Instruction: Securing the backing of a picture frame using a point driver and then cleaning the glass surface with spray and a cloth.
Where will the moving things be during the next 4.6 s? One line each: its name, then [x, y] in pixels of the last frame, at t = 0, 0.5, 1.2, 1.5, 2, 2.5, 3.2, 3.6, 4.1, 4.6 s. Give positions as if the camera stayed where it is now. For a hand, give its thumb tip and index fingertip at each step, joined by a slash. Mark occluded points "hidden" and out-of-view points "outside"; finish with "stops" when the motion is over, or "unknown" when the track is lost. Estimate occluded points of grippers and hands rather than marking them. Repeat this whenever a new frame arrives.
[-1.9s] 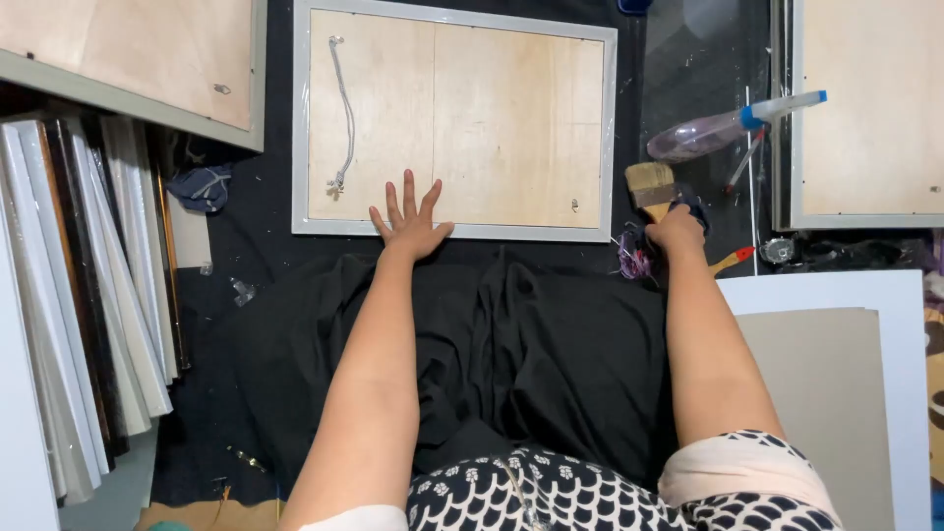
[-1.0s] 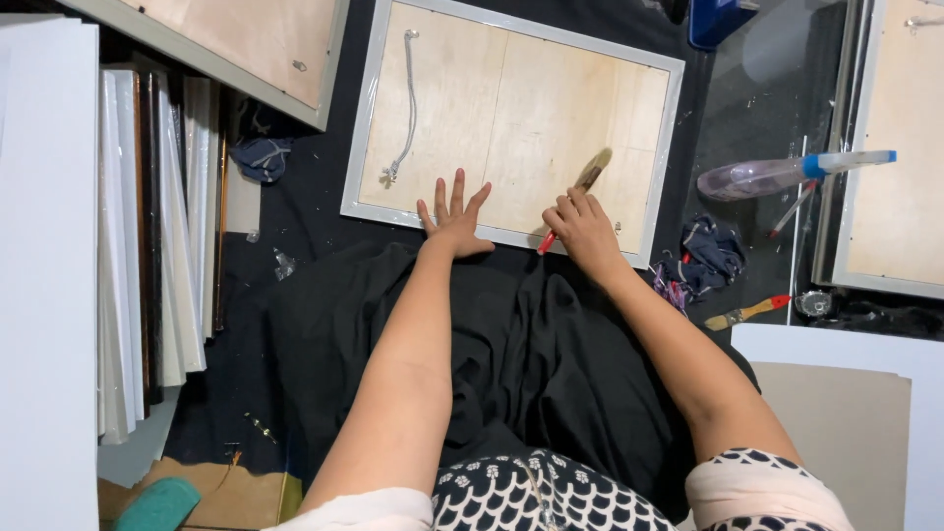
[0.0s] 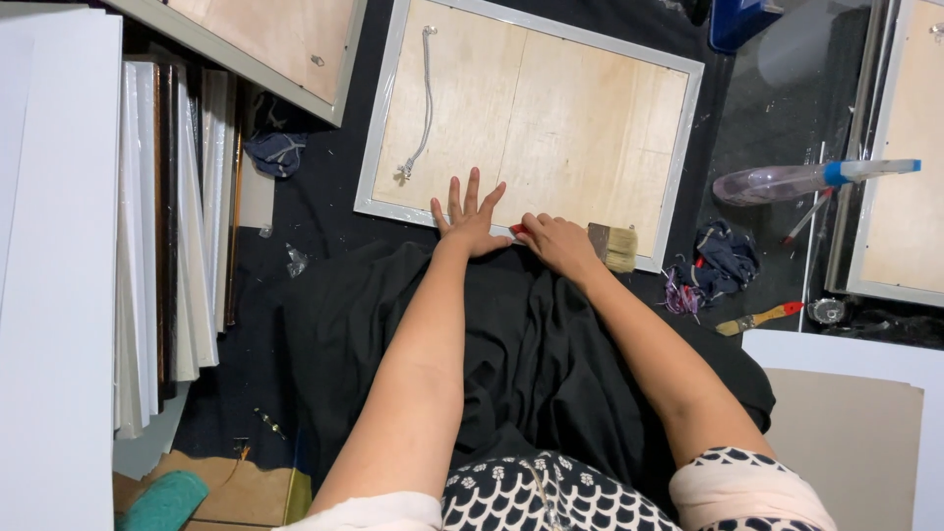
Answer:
wide paintbrush with red-tipped handle: [581, 240] [582, 222] [562, 228] [504, 222] [494, 222] [626, 100] [525, 30] [519, 27] [466, 56] [476, 75]
left hand: [510, 241]/[502, 184] [506, 240]/[502, 184] [475, 182]/[466, 168] [391, 177]/[364, 162] [398, 162]/[367, 134] [504, 152]/[506, 101] [472, 149]/[507, 86] [475, 155]/[506, 91] [484, 152]/[483, 95] [486, 165]/[485, 113]
right hand: [518, 237]/[529, 227] [513, 222]/[516, 216] [487, 204]/[506, 204] [434, 216]/[447, 205] [424, 209]/[441, 205] [568, 60]/[577, 66] outside/[472, 8] [456, 15]/[462, 12] [413, 52]/[414, 45] [426, 72]/[426, 69]

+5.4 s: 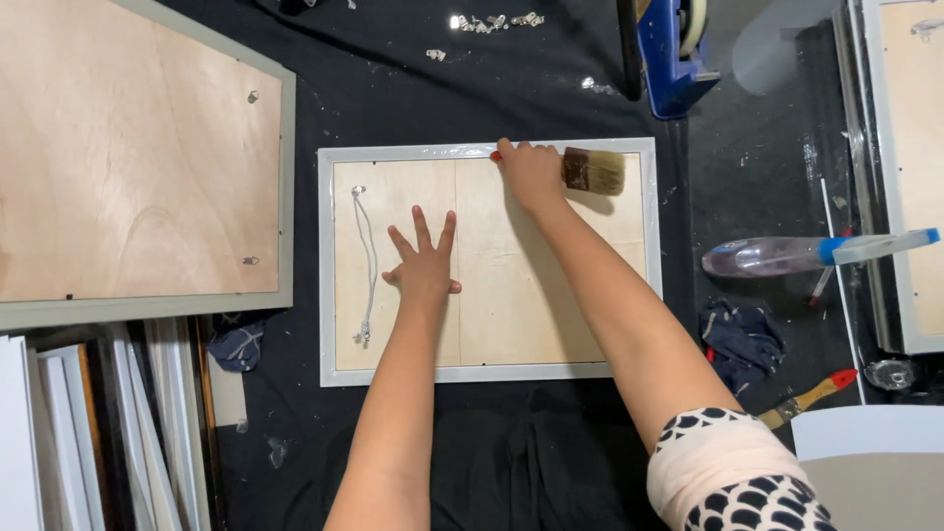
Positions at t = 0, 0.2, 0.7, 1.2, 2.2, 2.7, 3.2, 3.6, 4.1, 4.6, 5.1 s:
wide paintbrush with red-tipped handle: [563, 167] [596, 172] [697, 169] [666, 255] [665, 352] [655, 346] [682, 373] [683, 369] [739, 380] stops
left hand: [455, 292]/[450, 217] [455, 291]/[450, 215] [456, 290]/[449, 218] [455, 290]/[448, 216] [484, 325]/[472, 289] [515, 414]/[514, 353] [514, 420]/[511, 364] [512, 419]/[511, 365] [431, 361]/[415, 335] [371, 379]/[366, 364] [335, 351]/[323, 341]
right hand: [501, 161]/[509, 155] [527, 156]/[532, 155] [618, 150]/[626, 148] [656, 188]/[665, 193] [657, 303]/[657, 307] [633, 304]/[645, 305] [598, 364]/[616, 360] [626, 330]/[634, 330] [656, 337]/[676, 320] [623, 389]/[622, 368] [633, 357]/[634, 338]

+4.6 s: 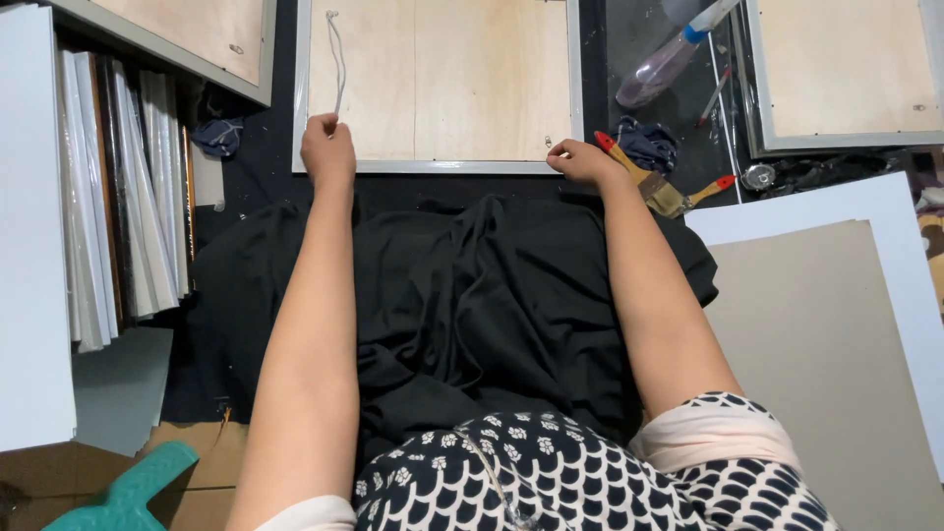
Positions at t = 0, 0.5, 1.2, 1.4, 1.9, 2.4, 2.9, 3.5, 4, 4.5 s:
grey picture frame with plywood backing: [438, 71] [438, 71] [438, 71] [438, 71] [446, 56] [439, 47] [441, 40] [437, 35] [446, 41] [448, 40]
dark blue cleaning rag: [647, 146] [647, 146] [647, 146] [647, 146] [647, 146] [639, 147] [630, 148] [611, 42] [422, 57] [567, 52]
left hand: [341, 129]/[337, 120] [309, 151]/[299, 150] [320, 162]/[286, 151] [302, 152]/[279, 149] [288, 107]/[248, 100] [313, 93]/[326, 85] [317, 81]/[335, 73] [332, 69]/[342, 70] [334, 84]/[342, 84] [340, 78]/[350, 79]
right hand: [549, 160]/[551, 156] [556, 127]/[560, 128] [564, 159]/[591, 156] [568, 146]/[596, 154] [625, 106]/[628, 99] [638, 102]/[634, 93] [633, 160]/[643, 144] [593, 73]/[613, 62] [433, 108]/[423, 84] [565, 116]/[568, 69]

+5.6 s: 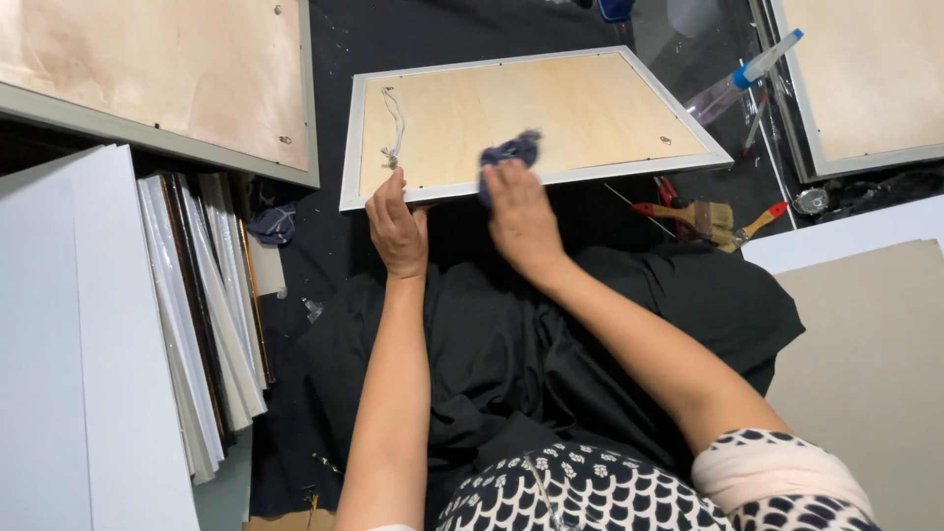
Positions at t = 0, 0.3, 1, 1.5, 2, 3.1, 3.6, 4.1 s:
grey picture frame with plywood backing: [513, 122] [519, 120] [534, 125] [544, 122] [527, 124] [536, 141] [510, 166] [593, 114]
dark blue cleaning rag: [509, 158] [414, 174] [452, 180] [378, 195] [500, 179] [551, 178] [533, 193] [501, 115]
left hand: [412, 188]/[399, 171] [416, 196]/[425, 170] [488, 213]/[470, 179] [375, 209]/[379, 193] [504, 205]/[523, 185] [565, 189]/[569, 184] [542, 211]/[545, 201] [497, 134]/[497, 133]
right hand: [503, 210]/[487, 171] [456, 226]/[428, 172] [571, 182]/[557, 172] [571, 177]/[559, 169] [567, 186]/[555, 173] [738, 143]/[745, 124] [643, 155]/[623, 177] [720, 154]/[713, 157]

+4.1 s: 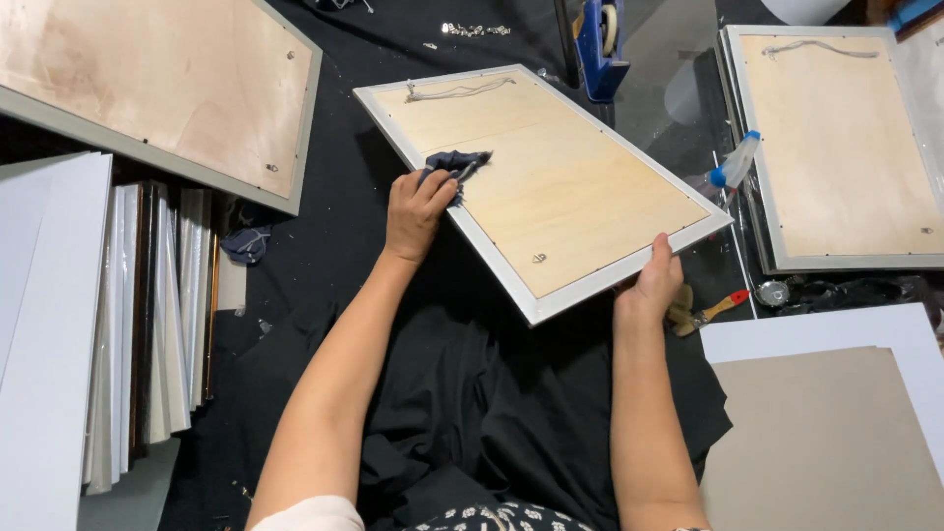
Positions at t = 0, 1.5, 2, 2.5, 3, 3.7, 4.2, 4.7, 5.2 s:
grey picture frame with plywood backing: [543, 180] [456, 135] [458, 134] [467, 139] [460, 143] [448, 143] [442, 145] [446, 143] [430, 150]
dark blue cleaning rag: [453, 170] [481, 229] [452, 215] [515, 232] [562, 247] [547, 237] [468, 237] [591, 218] [556, 221]
left hand: [450, 186]/[451, 186] [492, 251]/[521, 223] [464, 253]/[482, 230] [459, 271]/[480, 207] [415, 231]/[421, 221] [406, 232]/[415, 217] [391, 231]/[395, 203] [383, 235]/[388, 203] [342, 272]/[299, 274]
right hand: [660, 232]/[659, 234] [548, 221]/[498, 219] [559, 218]/[497, 215] [552, 214]/[511, 209] [577, 245]/[594, 234] [540, 253]/[542, 232] [469, 265]/[448, 238] [599, 198]/[577, 207] [531, 216]/[526, 224]

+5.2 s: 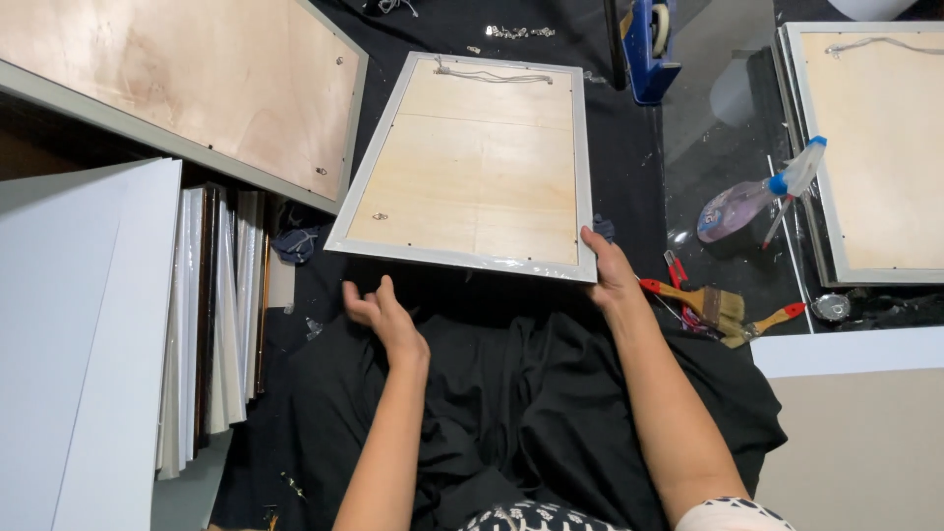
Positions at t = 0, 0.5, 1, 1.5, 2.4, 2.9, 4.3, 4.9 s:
grey picture frame with plywood backing: [476, 159] [449, 187] [446, 257] [531, 210] [531, 176] [525, 179] [521, 179] [513, 180]
dark blue cleaning rag: [603, 233] [552, 288] [610, 240] [687, 269] [630, 256] [611, 274] [517, 219] [604, 216]
left hand: [390, 281]/[347, 281] [431, 275]/[401, 269] [382, 338]/[368, 318] [416, 236]/[408, 214] [380, 270]/[352, 221] [396, 252]/[371, 228] [388, 250]/[368, 233] [380, 247]/[361, 230]
right hand: [578, 227]/[571, 234] [535, 254]/[530, 264] [591, 212]/[591, 221] [688, 229]/[695, 254] [654, 224]/[655, 234] [611, 246]/[623, 250] [520, 250]/[499, 231] [609, 246]/[594, 223]

